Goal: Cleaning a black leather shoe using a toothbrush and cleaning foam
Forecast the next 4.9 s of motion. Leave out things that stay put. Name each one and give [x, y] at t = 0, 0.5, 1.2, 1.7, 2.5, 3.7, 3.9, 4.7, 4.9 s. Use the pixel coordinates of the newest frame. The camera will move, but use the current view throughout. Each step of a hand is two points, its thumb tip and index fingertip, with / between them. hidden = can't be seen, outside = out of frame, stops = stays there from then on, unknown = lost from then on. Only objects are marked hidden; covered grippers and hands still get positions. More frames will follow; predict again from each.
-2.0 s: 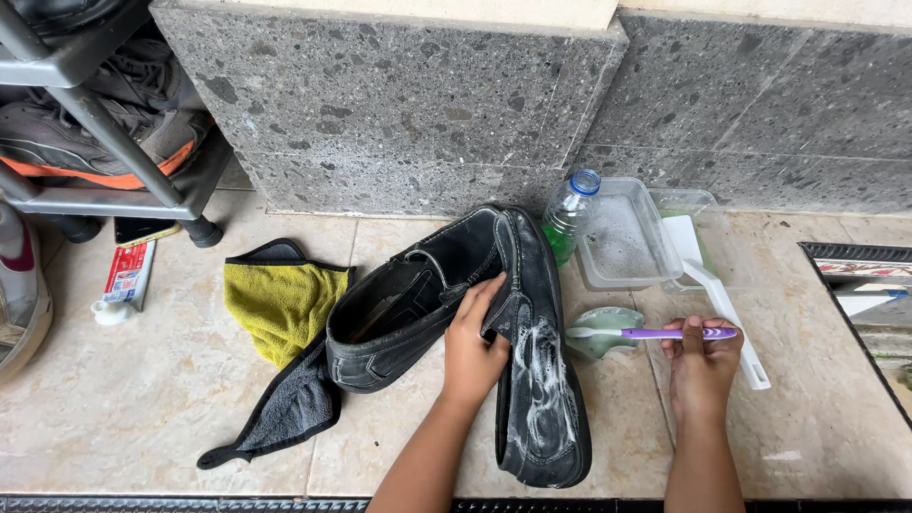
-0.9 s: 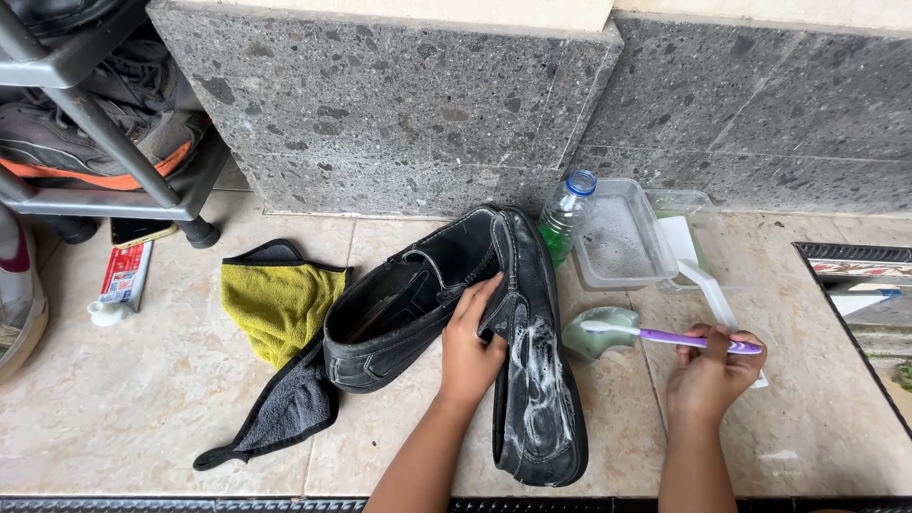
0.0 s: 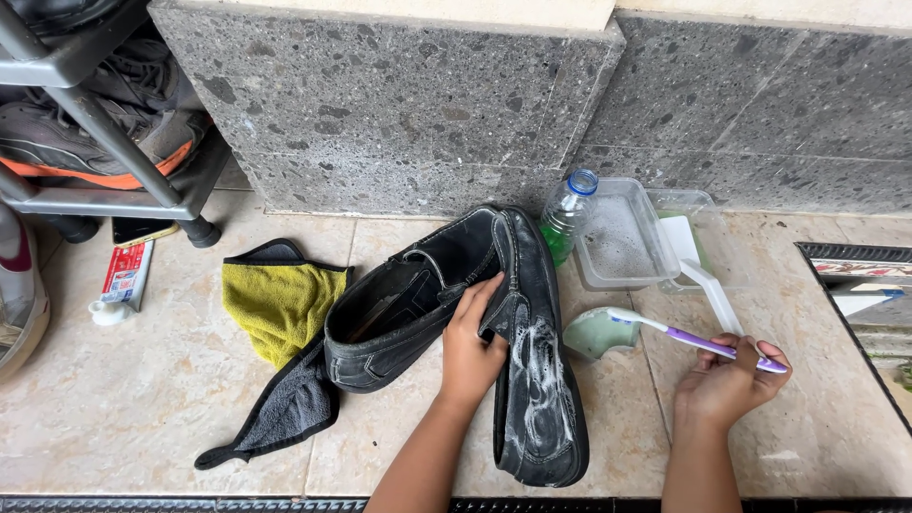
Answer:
purple and white toothbrush: [695, 341] [703, 347] [693, 343] [695, 344] [631, 321] [619, 315] [617, 318] [613, 340] [611, 330]
right hand: [741, 343]/[764, 350] [746, 354]/[772, 356] [744, 340]/[762, 345] [745, 341]/[761, 350] [673, 320]/[689, 317] [663, 316]/[676, 316] [661, 318]/[677, 317] [656, 324]/[671, 323] [653, 324]/[668, 322]

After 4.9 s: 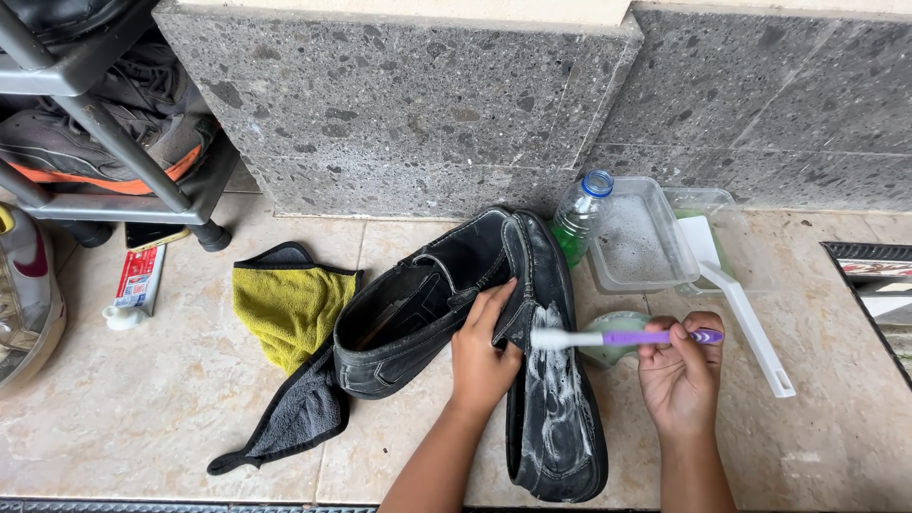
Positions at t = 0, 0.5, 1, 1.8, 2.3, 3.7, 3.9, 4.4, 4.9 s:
right hand: [671, 331]/[688, 330] [669, 330]/[686, 331] [673, 327]/[688, 328] [675, 324]/[695, 323] [680, 324]/[695, 326] [691, 321]/[701, 321] [691, 322]/[702, 322] [690, 322]/[703, 324] [695, 322]/[709, 321]

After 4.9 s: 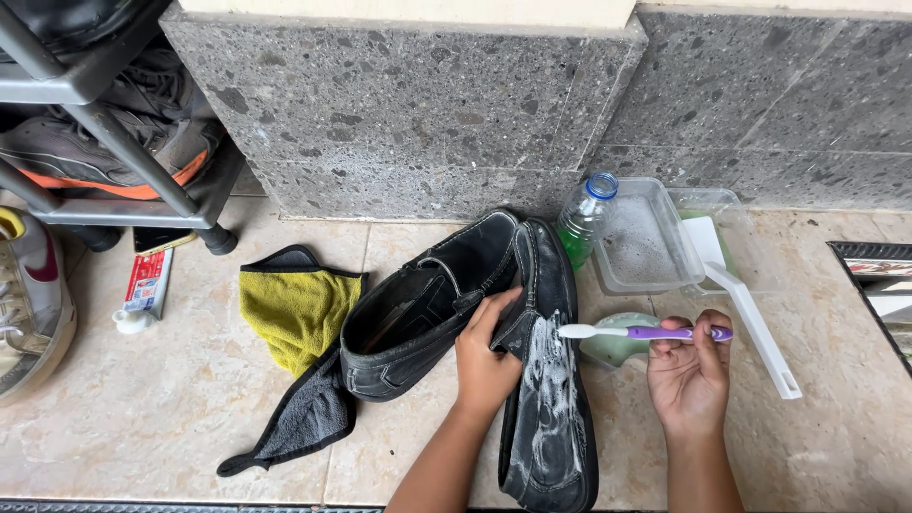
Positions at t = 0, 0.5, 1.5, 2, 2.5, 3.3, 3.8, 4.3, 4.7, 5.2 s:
purple and white toothbrush: [646, 332] [641, 339] [639, 334] [635, 332] [633, 325] [628, 332] [630, 336] [625, 343] [627, 334] [624, 327]
right hand: [700, 325]/[714, 324] [694, 328]/[701, 326] [691, 334]/[706, 335] [690, 330]/[695, 317] [685, 324]/[691, 318] [682, 328]/[693, 328] [678, 329]/[691, 329] [675, 332]/[685, 333] [679, 332]/[686, 327] [678, 325]/[682, 324]

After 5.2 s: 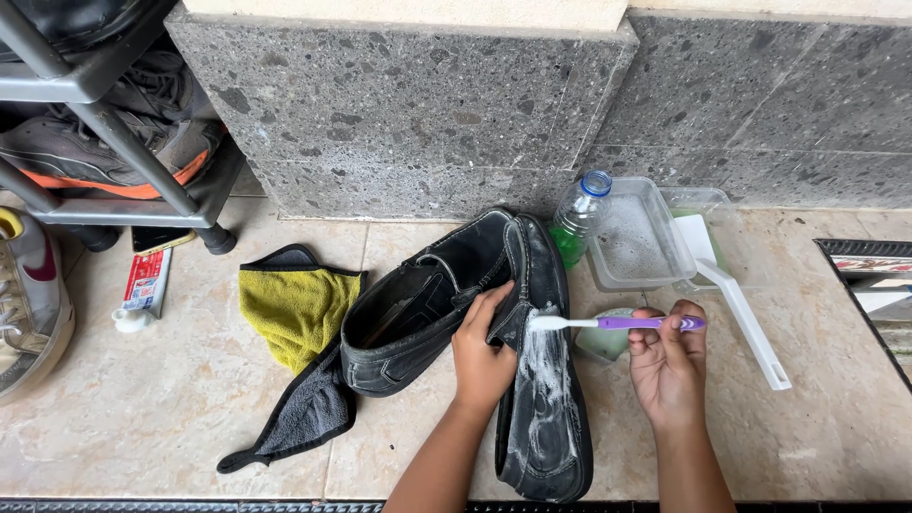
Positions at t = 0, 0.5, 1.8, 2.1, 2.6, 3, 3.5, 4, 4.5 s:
purple and white toothbrush: [617, 322] [631, 306] [607, 339] [605, 346] [603, 327] [598, 341] [612, 356] [618, 322] [611, 322]
left hand: [497, 344]/[513, 284] [495, 346]/[517, 282] [498, 337]/[514, 283] [493, 346]/[514, 285] [517, 322]/[513, 284] [491, 351]/[513, 285] [502, 335]/[513, 283] [506, 330]/[513, 284] [512, 326]/[514, 283]
right hand: [670, 319]/[673, 318] [672, 292]/[670, 285] [634, 317]/[645, 315] [633, 323]/[643, 320] [633, 315]/[644, 313] [625, 322]/[636, 322] [636, 324]/[644, 322] [649, 312]/[665, 310] [644, 312]/[656, 308]

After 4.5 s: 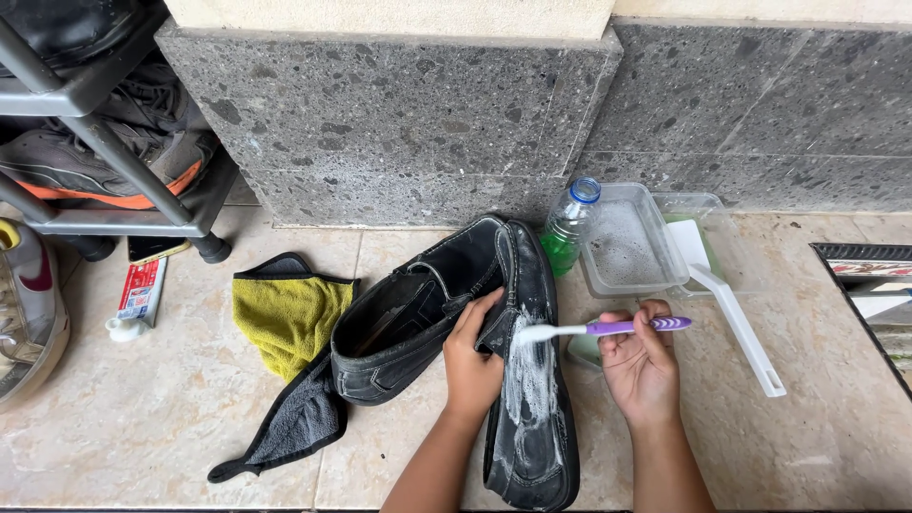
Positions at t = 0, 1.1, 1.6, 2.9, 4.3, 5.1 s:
purple and white toothbrush: [604, 328] [605, 343] [606, 341] [600, 329] [588, 346] [579, 388]
left hand: [503, 333]/[504, 290] [492, 343]/[503, 289] [505, 331]/[504, 290] [498, 337]/[505, 290] [484, 354]/[504, 292] [499, 335]/[504, 290]
right hand: [637, 318]/[649, 314] [633, 322]/[642, 319] [639, 321]/[645, 318] [634, 316]/[639, 311] [620, 327]/[631, 314] [596, 359]/[611, 338]

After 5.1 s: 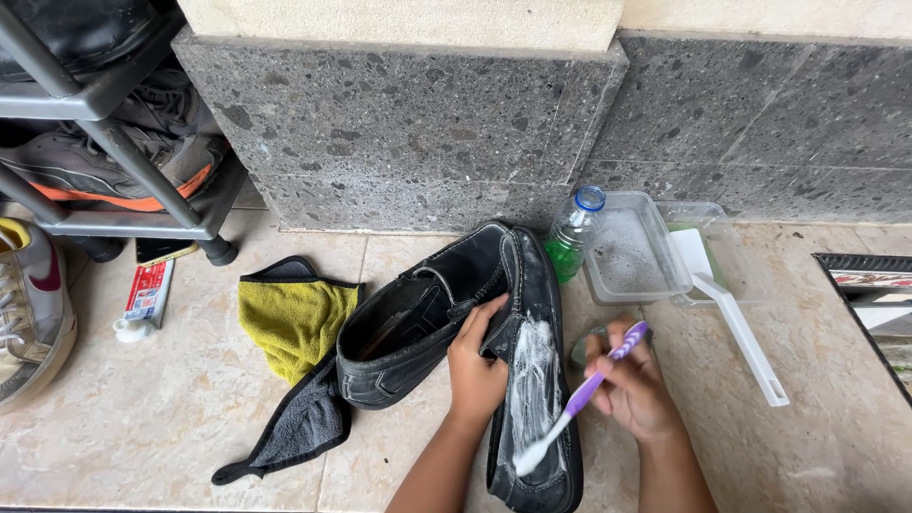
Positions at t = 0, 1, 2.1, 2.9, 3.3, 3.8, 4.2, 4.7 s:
purple and white toothbrush: [583, 395] [586, 396] [673, 290] [696, 310] [642, 332] [592, 376] [593, 393] [596, 390]
left hand: [503, 340]/[509, 296] [498, 346]/[509, 298] [488, 360]/[507, 298] [493, 354]/[508, 298] [497, 349]/[509, 296] [489, 360]/[510, 295] stops
right hand: [600, 365]/[615, 344] [606, 361]/[624, 351] [687, 287]/[699, 281] [715, 313]/[731, 328] [677, 331]/[696, 320] [633, 354]/[655, 347] [628, 360]/[649, 347] [628, 357]/[647, 342]

